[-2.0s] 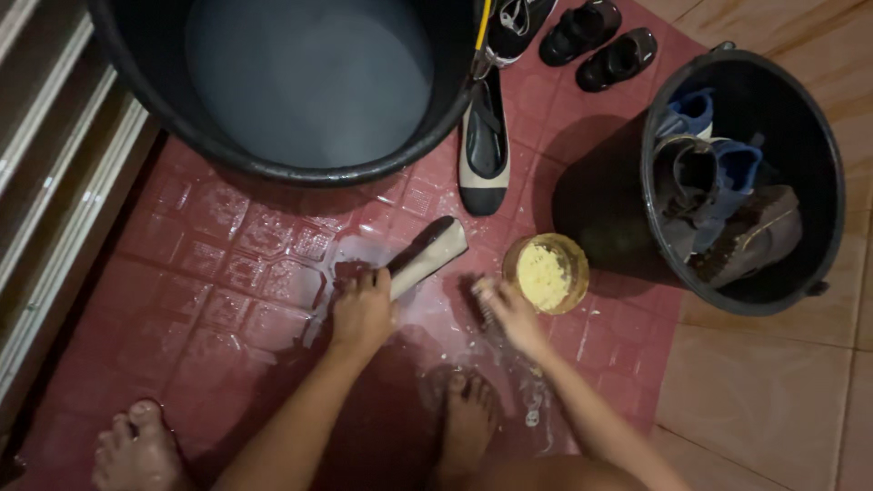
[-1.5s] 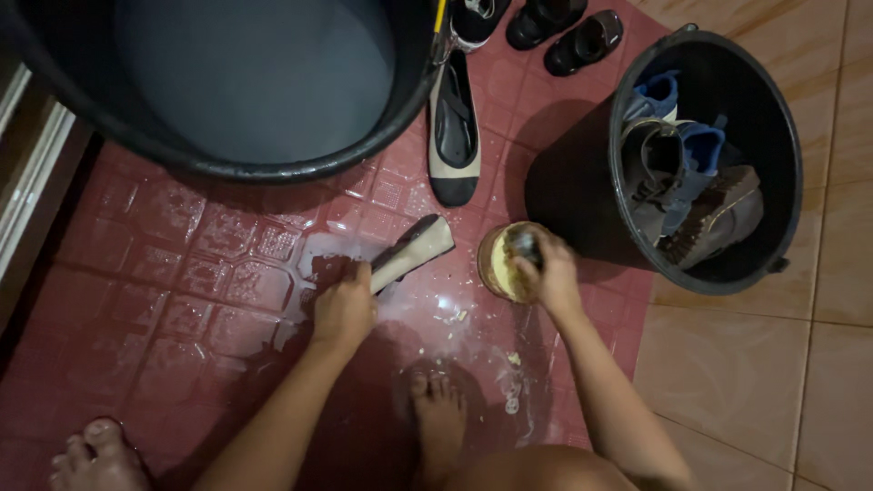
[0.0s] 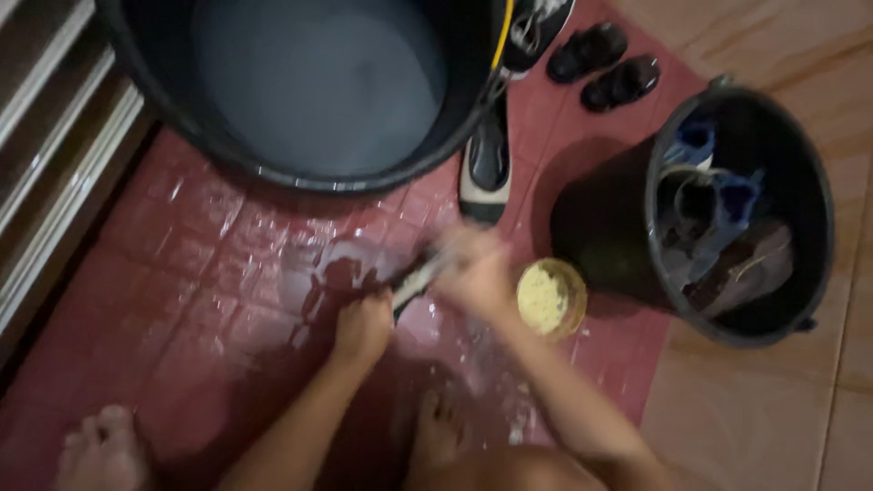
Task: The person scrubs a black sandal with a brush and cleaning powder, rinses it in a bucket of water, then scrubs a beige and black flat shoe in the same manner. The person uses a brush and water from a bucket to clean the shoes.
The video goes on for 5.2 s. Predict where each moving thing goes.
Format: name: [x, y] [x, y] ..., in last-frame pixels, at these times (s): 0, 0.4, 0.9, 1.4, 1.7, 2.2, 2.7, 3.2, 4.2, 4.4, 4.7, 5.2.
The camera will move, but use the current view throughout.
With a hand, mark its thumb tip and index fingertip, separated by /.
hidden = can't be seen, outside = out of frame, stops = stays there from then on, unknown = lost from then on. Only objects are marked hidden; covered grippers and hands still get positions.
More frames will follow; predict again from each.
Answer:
beige and black flat shoe: [413, 281] [415, 287] [422, 279] [416, 286] [417, 292] [411, 305] [413, 313] [404, 296] [486, 290] [465, 295] [454, 302] [453, 307]
small scrub brush: [447, 259] [439, 272] [407, 295] [460, 264] [463, 260] [453, 267] [432, 299] [468, 265] [561, 289] [575, 302] [425, 336] [497, 297]
left hand: [383, 302]/[382, 304] [386, 307]/[386, 308] [387, 310]/[387, 303] [384, 297]/[384, 300] [391, 314]/[384, 307] [399, 324]/[389, 310] [402, 324]/[392, 308] [376, 306]/[359, 286] [462, 339]/[475, 300] [447, 288]/[449, 285] [400, 251]/[427, 286] [405, 254]/[433, 292]
right hand: [434, 273]/[440, 252] [438, 290]/[431, 256] [403, 321]/[398, 277] [445, 282]/[453, 253] [452, 267]/[455, 242] [445, 280]/[438, 244] [429, 316]/[424, 276] [480, 250]/[459, 233] [611, 289]/[554, 259] [638, 298]/[569, 273] [445, 345]/[461, 299] [473, 306]/[481, 274]

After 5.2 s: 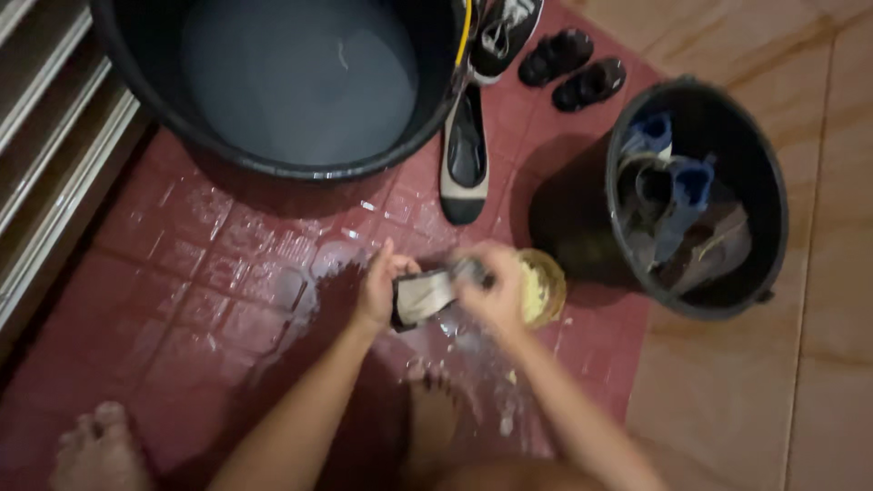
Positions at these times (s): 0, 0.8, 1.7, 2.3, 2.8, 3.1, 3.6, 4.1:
beige and black flat shoe: [434, 291] [409, 268] [405, 260] [421, 285] [435, 270] [431, 276] [387, 287] [406, 16]
small scrub brush: [471, 273] [521, 267] [479, 234] [439, 277] [416, 287] [428, 285] [391, 265] [352, 245]
left hand: [384, 243]/[414, 278] [387, 275]/[369, 292] [385, 242]/[383, 259] [407, 235]/[414, 265] [403, 234]/[410, 262] [406, 239]/[412, 264] [371, 255]/[361, 286] outside
right hand: [449, 283]/[454, 252] [515, 281]/[534, 253] [492, 253]/[482, 227] [435, 303]/[436, 251] [431, 305]/[425, 262] [433, 310]/[426, 263] [486, 237]/[471, 231] outside

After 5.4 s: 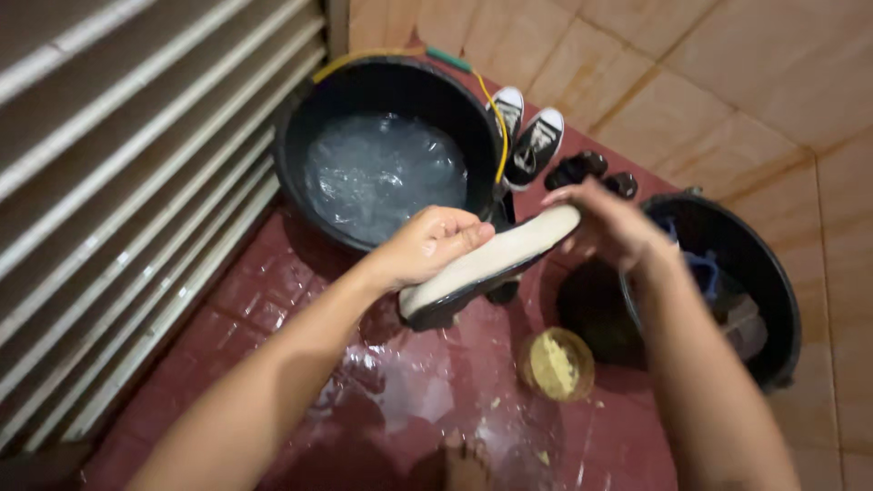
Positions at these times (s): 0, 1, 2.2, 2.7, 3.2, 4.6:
beige and black flat shoe: [488, 266] [386, 310] [441, 327] [447, 332] [453, 337] [439, 315]
small scrub brush: hidden [412, 314] [469, 338] [469, 338] hidden [438, 361]
left hand: [489, 232]/[486, 257] [368, 302]/[372, 295] [412, 296]/[411, 322] [414, 305]/[408, 332] [416, 311]/[422, 333] [423, 309]/[429, 303]
right hand: [576, 189]/[552, 203] [408, 342]/[411, 302] [527, 349]/[527, 343] [494, 410]/[492, 391] [456, 370]/[463, 341] [444, 371]/[444, 338]

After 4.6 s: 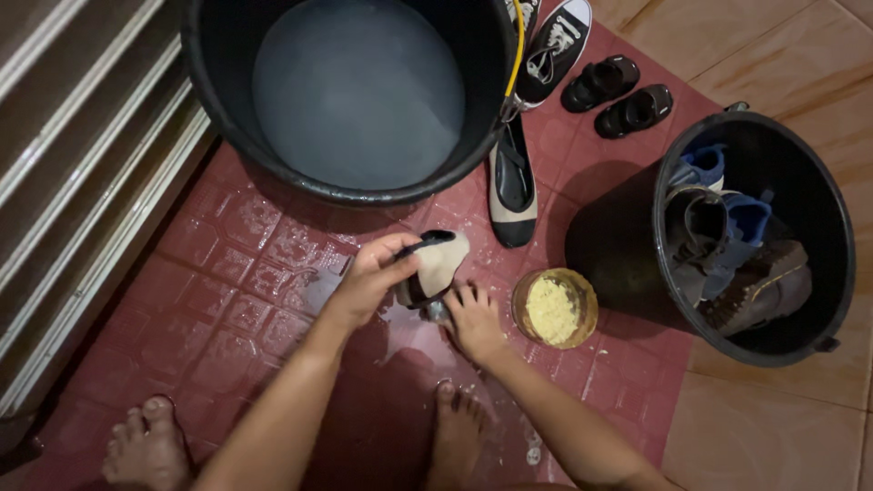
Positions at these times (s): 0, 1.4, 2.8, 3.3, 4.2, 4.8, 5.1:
beige and black flat shoe: [432, 266] [435, 276] [437, 274] [449, 282] [450, 292] stops
small scrub brush: [436, 310] [458, 278] [464, 278] [488, 272] [475, 273] [477, 272] [468, 267]
left hand: [413, 259]/[421, 251] [426, 236]/[429, 262] [417, 241]/[422, 261] [428, 250]/[431, 268] [408, 252]/[436, 274] [413, 246]/[443, 282] [413, 245]/[451, 274]
right hand: [442, 321]/[443, 286] [442, 294]/[444, 260] [455, 292]/[455, 264] [476, 273]/[477, 257] [458, 279]/[464, 256] [460, 281]/[468, 251] [449, 285]/[458, 252]

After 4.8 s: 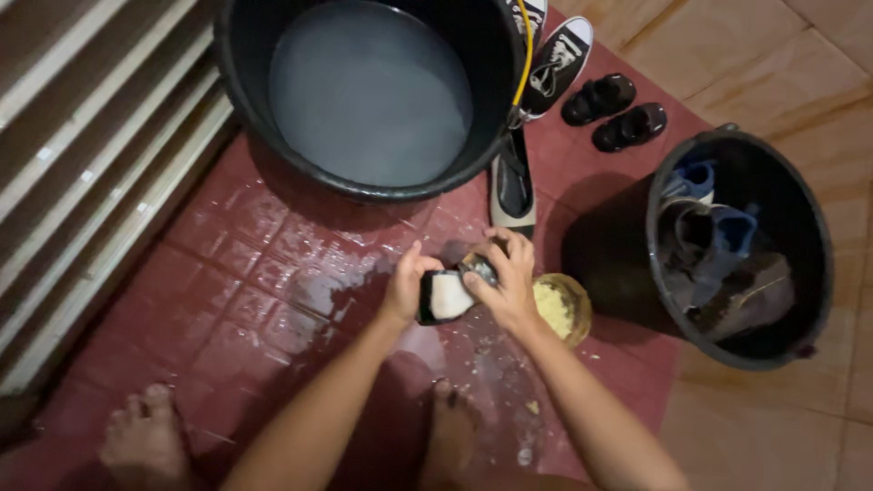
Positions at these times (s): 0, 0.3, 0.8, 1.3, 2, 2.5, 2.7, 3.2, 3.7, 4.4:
beige and black flat shoe: [447, 291] [444, 291] [450, 281] [451, 287] [440, 285] [442, 278] [437, 291] [429, 293] [432, 293] [446, 297]
small scrub brush: [479, 269] [471, 263] [475, 286] [478, 280] [465, 282] [436, 297] [485, 268] [469, 269] [451, 293] [485, 275]
left hand: [416, 242]/[443, 278] [416, 240]/[451, 270] [423, 238]/[449, 264] [425, 241]/[446, 265] [418, 242]/[428, 263] [403, 241]/[415, 278] [406, 254]/[410, 281] [405, 249]/[405, 278] [413, 251]/[423, 267] [409, 251]/[429, 272]
right hand: [463, 276]/[472, 247] [452, 279]/[462, 247] [463, 301]/[464, 271] [465, 297]/[467, 276] [462, 294]/[465, 259] [430, 320]/[432, 291] [468, 279]/[475, 257] [457, 281]/[463, 260] [444, 308]/[443, 281] [467, 284]/[469, 259]

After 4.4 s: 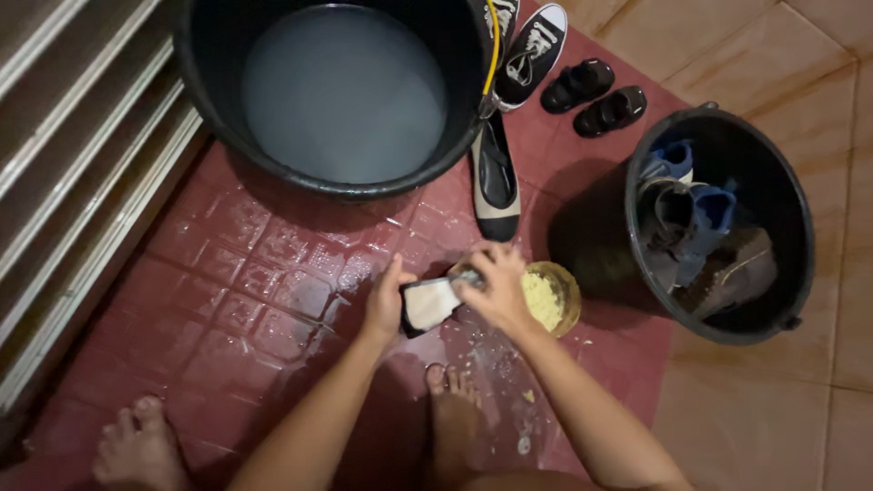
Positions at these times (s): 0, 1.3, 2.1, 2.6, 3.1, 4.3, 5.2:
beige and black flat shoe: [434, 300] [411, 287] [405, 292] [413, 291] [435, 281] [413, 263] [421, 271]
small scrub brush: [468, 277] [429, 299] [442, 281] [446, 270] [396, 317] [471, 334] [471, 334]
left hand: [393, 257]/[416, 276] [382, 263]/[392, 268] [367, 274]/[381, 275] [377, 271]/[388, 270] [382, 266]/[392, 270] [362, 265]/[373, 254] [371, 280]/[381, 268]
right hand: [450, 287]/[451, 262] [416, 310]/[418, 287] [430, 294]/[433, 266] [427, 285]/[433, 262] [385, 340]/[393, 317] [518, 316]/[526, 303] [470, 278]/[469, 258]

